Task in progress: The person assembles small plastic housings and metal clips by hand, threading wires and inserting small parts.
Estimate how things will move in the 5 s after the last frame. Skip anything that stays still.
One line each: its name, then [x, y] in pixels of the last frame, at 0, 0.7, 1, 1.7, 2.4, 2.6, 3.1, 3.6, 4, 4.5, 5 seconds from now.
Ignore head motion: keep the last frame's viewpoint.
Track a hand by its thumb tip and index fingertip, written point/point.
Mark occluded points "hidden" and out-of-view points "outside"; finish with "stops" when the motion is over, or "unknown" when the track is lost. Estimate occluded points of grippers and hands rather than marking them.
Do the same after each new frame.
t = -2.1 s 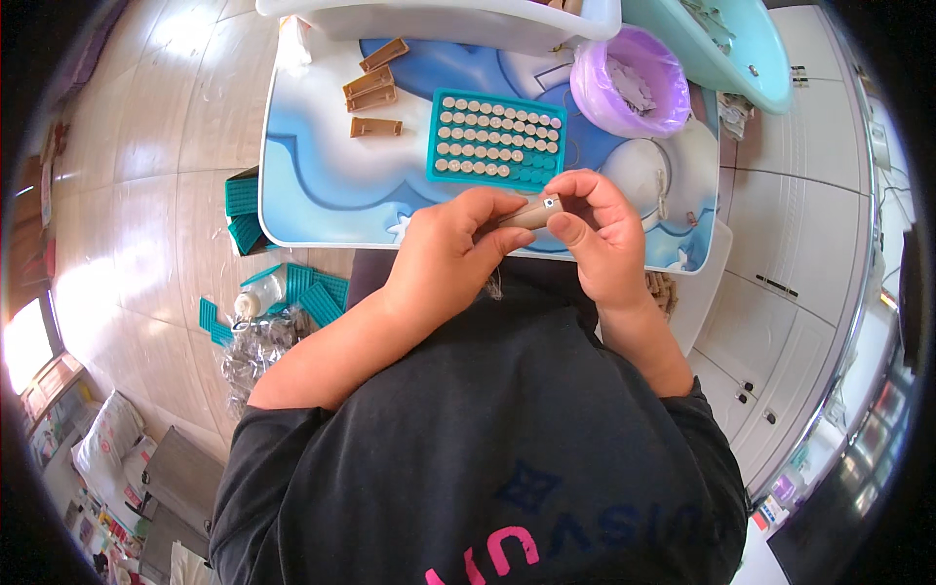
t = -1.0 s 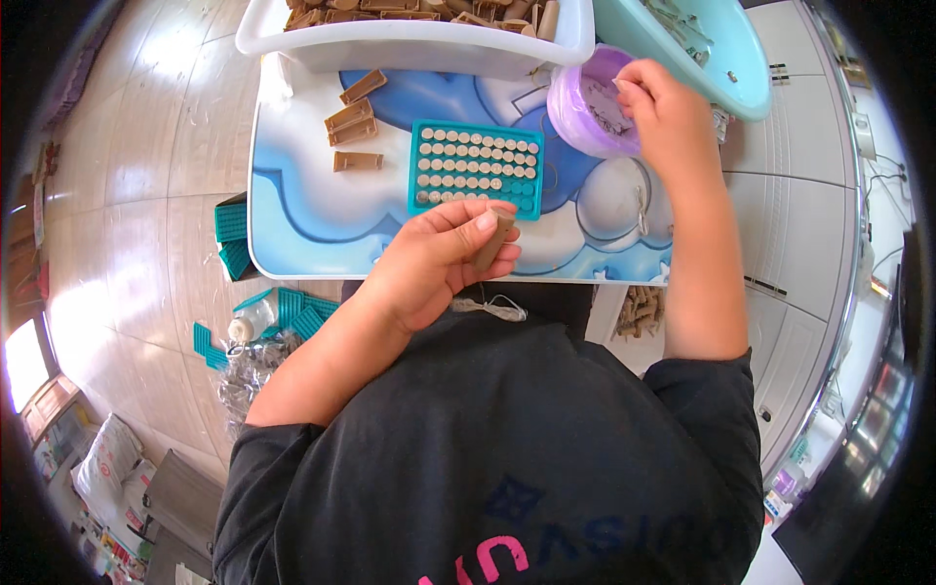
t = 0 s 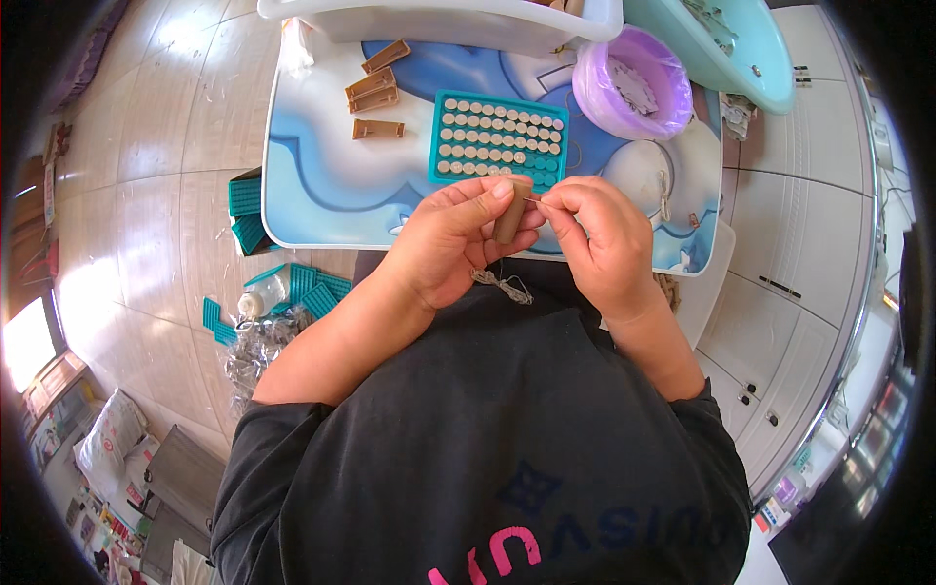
brown cork-shaped housing with wire: [510, 214] [518, 216] [516, 215] [594, 203] hidden hidden hidden hidden hidden hidden hidden
brown plastic housing half: hidden hidden hidden hidden hidden hidden hidden outside [510, 135] [535, 205] [494, 200]
LED wire bundle with circuit board: hidden hidden hidden hidden hidden hidden hidden hidden [708, 146] [592, 238] [565, 250]
left hand: [508, 178]/[525, 204] [512, 184]/[536, 189] [508, 181]/[532, 186] [472, 158]/[489, 157] outside outside outside outside [552, 156]/[558, 134] [577, 209]/[576, 203] [489, 157]/[536, 159]
right hand: [548, 211]/[559, 201] [547, 208]/[552, 200] [547, 206]/[555, 199] [605, 218]/[619, 199] [673, 313]/[679, 310] [675, 307]/[680, 303] [719, 266]/[721, 261] [695, 148]/[701, 139] [708, 155]/[717, 143] [605, 209]/[614, 195] [576, 209]/[591, 204]

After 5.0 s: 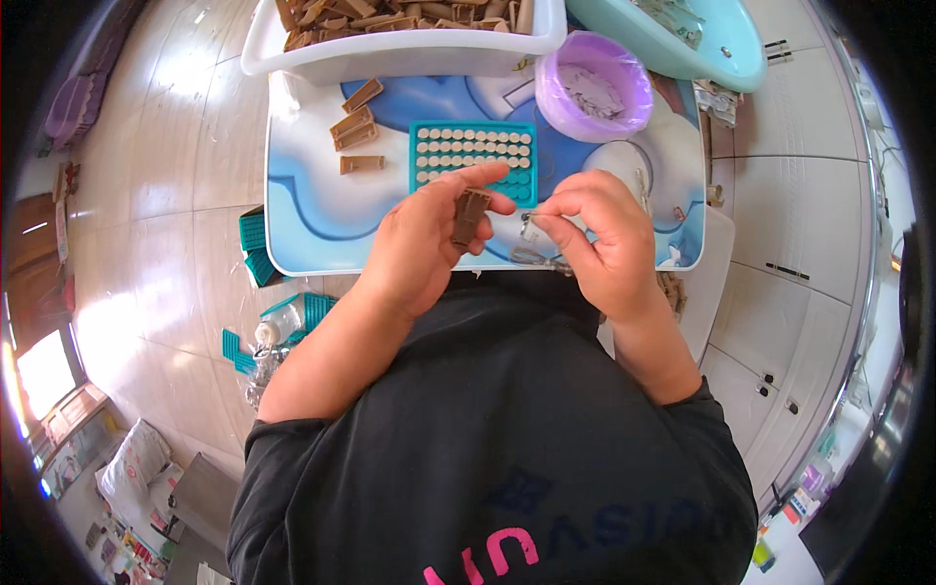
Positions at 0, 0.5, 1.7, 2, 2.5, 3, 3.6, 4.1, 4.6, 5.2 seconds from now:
LED wire bundle with circuit board: [535, 257] [488, 266] [496, 274] [476, 273] [492, 259] [503, 276] [466, 286] [477, 276] [479, 276] [461, 288]
left hand: [458, 179]/[505, 175] [460, 192]/[501, 177] [453, 180]/[474, 164] [448, 179]/[469, 163] [452, 178]/[472, 162] [466, 186]/[488, 172] [452, 182]/[475, 168] [454, 180]/[474, 163] [451, 183]/[471, 165] [438, 199]/[456, 187]
right hand: [543, 218]/[556, 211] [502, 209]/[510, 204] [499, 246]/[503, 226] [488, 249]/[479, 225] [494, 233]/[494, 211] [496, 218]/[505, 211] [483, 252]/[492, 233] [483, 246]/[494, 227] [485, 252]/[482, 230] [477, 246]/[469, 223]

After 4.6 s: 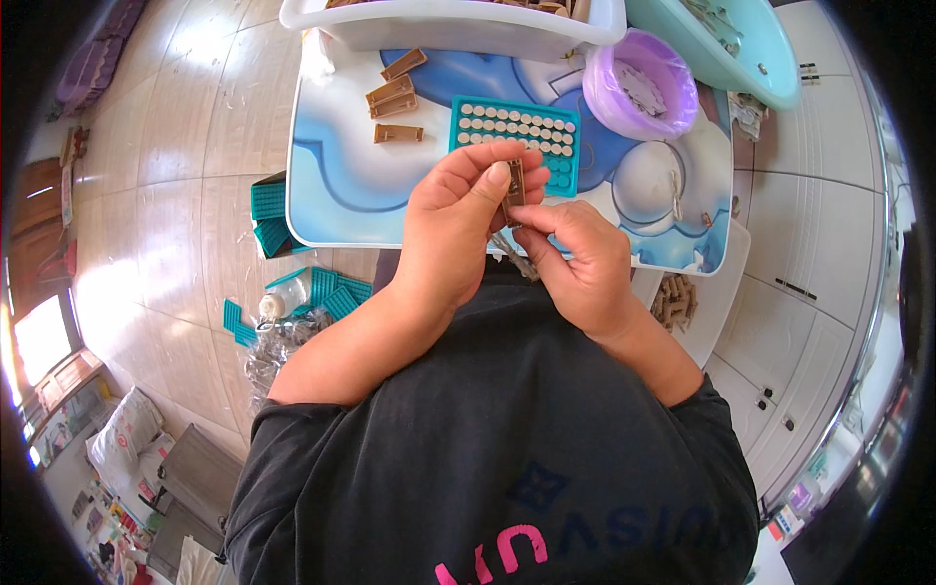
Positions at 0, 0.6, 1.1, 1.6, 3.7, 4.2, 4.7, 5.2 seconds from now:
brown plastic housing half: [513, 190] [493, 206] [480, 219] [488, 216] [489, 211] [486, 213] [421, 210] [413, 194]
brown plastic cover half: [398, 135] [398, 135] [398, 135] [398, 135] [398, 135] [398, 135] [397, 133] [436, 173]
LED wire bundle with circuit board: [518, 260] [495, 271] [485, 277] [493, 265] [497, 267] [490, 269] [436, 265] [440, 250]
left hand: [498, 162]/[518, 146] [480, 177]/[498, 167] [465, 189]/[486, 182] [475, 196]/[489, 183] [476, 189]/[493, 181] [477, 192]/[490, 184] [410, 180]/[428, 175] [394, 165]/[415, 159]
right hand: [524, 236]/[526, 213] [517, 229]/[512, 205] [544, 166]/[547, 159] [502, 212]/[509, 203] [533, 168]/[539, 159] [497, 201]/[506, 194] [433, 141]/[437, 132] [454, 190]/[462, 180]

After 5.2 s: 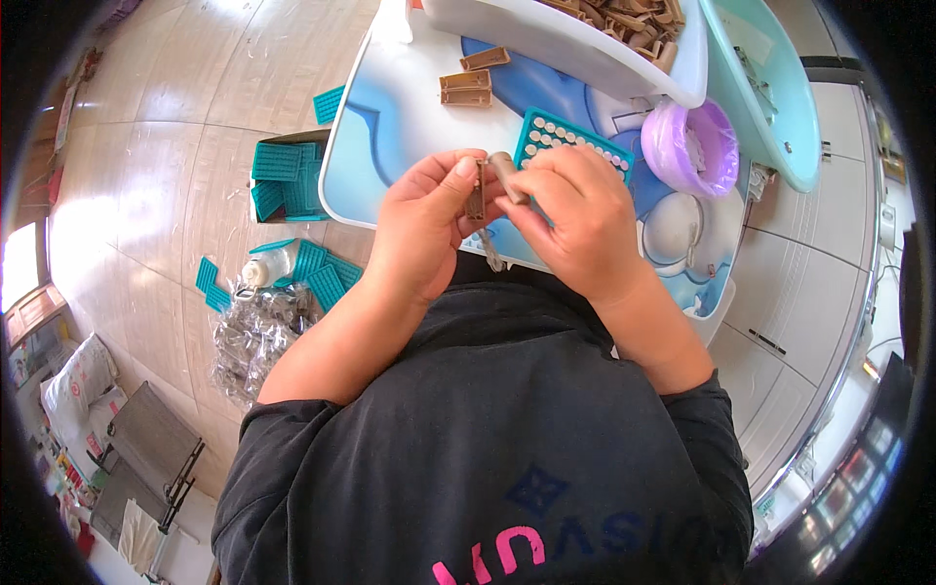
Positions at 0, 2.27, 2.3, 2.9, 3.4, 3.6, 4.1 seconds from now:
brown plastic housing half: [475, 192] [587, 229] [587, 226] [565, 235] [572, 233] stops
brown plastic cover half: [507, 177] [588, 228] [587, 224] [563, 235] [570, 233] stops
LED wire bundle with circuit board: [491, 254] [556, 289] [557, 289] [554, 289] [562, 291] stops
left hand: [466, 157]/[483, 157] [588, 233]/[600, 207] [587, 228]/[598, 204] [572, 201]/[584, 207] stops
right hand: [521, 199]/[535, 192] [680, 184]/[682, 175] [693, 170]/[694, 162] [711, 132]/[711, 124] [609, 232]/[617, 231] [608, 231]/[616, 230] [597, 231]/[608, 229]

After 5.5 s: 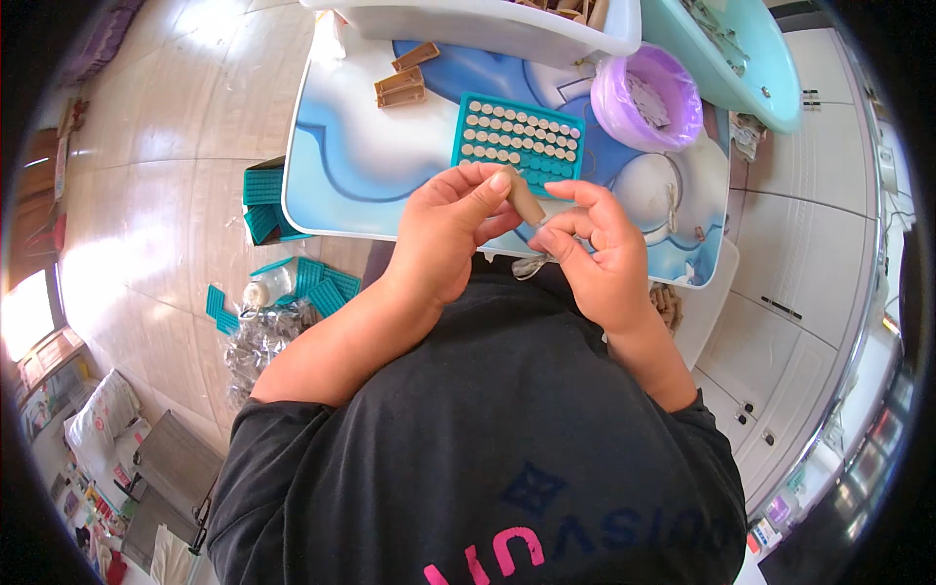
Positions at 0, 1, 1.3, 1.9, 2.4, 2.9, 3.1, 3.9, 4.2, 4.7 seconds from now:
brown plastic housing half: hidden hidden hidden hidden [514, 234] [508, 209] [509, 215] [507, 224] [526, 211] [533, 218]
LED wire bundle with circuit board: [673, 212] [673, 212] [673, 212] [700, 214] [545, 278] [526, 284] [525, 281] [569, 225] [509, 300] [531, 288]
left hand: [499, 172]/[506, 174] outside outside outside [547, 207]/[576, 216] [541, 210]/[551, 217] [541, 216]/[544, 226] [512, 186]/[534, 211] [500, 166]/[534, 179] [527, 234]/[523, 229]
right hand: [540, 233]/[552, 188] [681, 343]/[688, 340] [720, 276]/[723, 273] [697, 228]/[704, 227] [578, 271]/[587, 257] [552, 270]/[558, 256] [570, 237]/[585, 223] [582, 218]/[586, 215] [544, 239]/[538, 240] [533, 273]/[540, 267]

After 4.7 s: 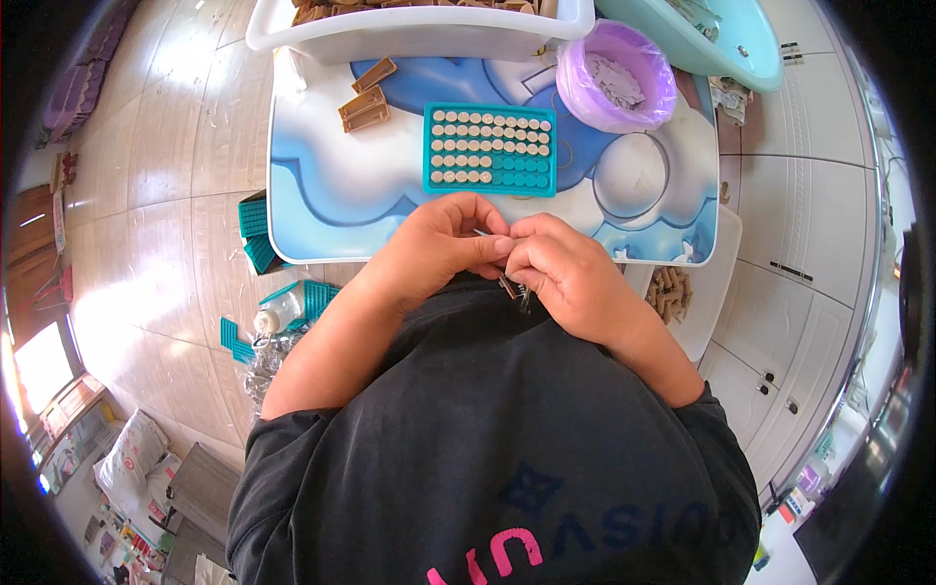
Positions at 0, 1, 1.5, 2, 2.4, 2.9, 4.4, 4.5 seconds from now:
brown plastic housing half: [507, 220] [522, 232] [497, 209] [490, 197] [488, 200] [486, 199] [483, 202] [478, 208]
LED wire bundle with circuit board: [518, 290] [520, 299] [499, 264] [510, 271] [521, 280] [520, 266] [510, 282] [500, 280]
left hand: [506, 236]/[503, 231] [505, 222]/[527, 196] [483, 188]/[495, 178] [478, 185]/[479, 167] [473, 183]/[476, 166] [473, 180]/[478, 168] [471, 188]/[477, 177] [469, 191]/[476, 180]
right hand: [518, 274]/[524, 267] [539, 210]/[546, 204] [500, 243]/[540, 175] [501, 241]/[527, 171] [511, 240]/[520, 212] [509, 233]/[517, 208] [494, 243]/[498, 225] [491, 246]/[492, 230]

